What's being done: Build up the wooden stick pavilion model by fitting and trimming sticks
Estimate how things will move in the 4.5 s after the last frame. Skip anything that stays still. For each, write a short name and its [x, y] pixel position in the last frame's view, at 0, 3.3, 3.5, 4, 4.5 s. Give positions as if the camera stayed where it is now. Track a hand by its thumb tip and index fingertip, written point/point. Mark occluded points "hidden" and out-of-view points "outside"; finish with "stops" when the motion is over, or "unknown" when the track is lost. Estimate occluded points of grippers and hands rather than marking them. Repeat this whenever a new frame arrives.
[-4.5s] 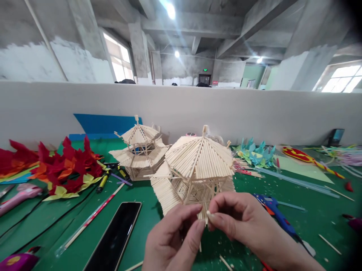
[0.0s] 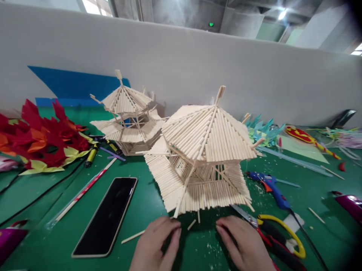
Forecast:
right hand: [225, 233]/[220, 229] [230, 172]/[222, 155] [227, 171]/[221, 155] [224, 169]/[217, 154] [224, 168]/[212, 150]

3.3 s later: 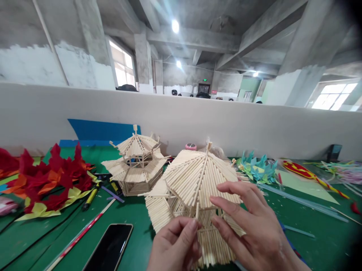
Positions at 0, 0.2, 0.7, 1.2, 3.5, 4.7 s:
right hand: [223, 219]/[214, 202] [220, 217]/[212, 202] [216, 215]/[209, 201] [216, 214]/[205, 198] [212, 234]/[202, 228] [211, 211]/[213, 230]

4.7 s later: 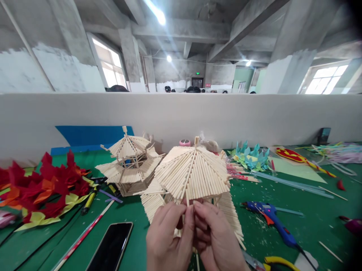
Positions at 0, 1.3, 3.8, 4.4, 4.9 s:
left hand: [191, 213]/[191, 222] [190, 211]/[191, 228] [172, 212]/[179, 200] [165, 200]/[183, 190] [161, 197]/[183, 191]

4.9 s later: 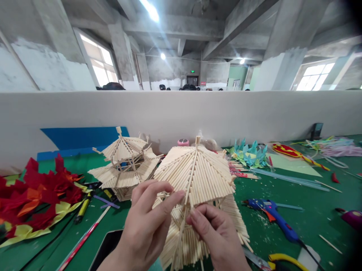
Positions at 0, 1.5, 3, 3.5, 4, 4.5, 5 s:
short wooden stick: [192, 202] [192, 205] [191, 207] [209, 236] [235, 252] [242, 252] [246, 253]
left hand: [163, 204]/[186, 196] [170, 207]/[189, 200] [164, 217]/[180, 204] unknown
right hand: [192, 211]/[189, 227] [194, 207]/[191, 221] [193, 206]/[186, 213] [212, 244]/[206, 240] [237, 265]/[234, 254] [249, 261]/[238, 254] [249, 252]/[237, 254]

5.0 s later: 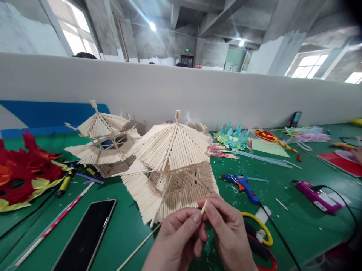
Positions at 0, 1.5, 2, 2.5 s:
short wooden stick: [204, 207] [187, 211] [185, 220] [183, 231]
scissors with yellow and red handles: [251, 236] [235, 223] [228, 239] [221, 259]
left hand: [203, 213]/[206, 226] [180, 219]/[186, 213] unknown
right hand: [207, 206]/[198, 209] [248, 228]/[243, 224] unknown

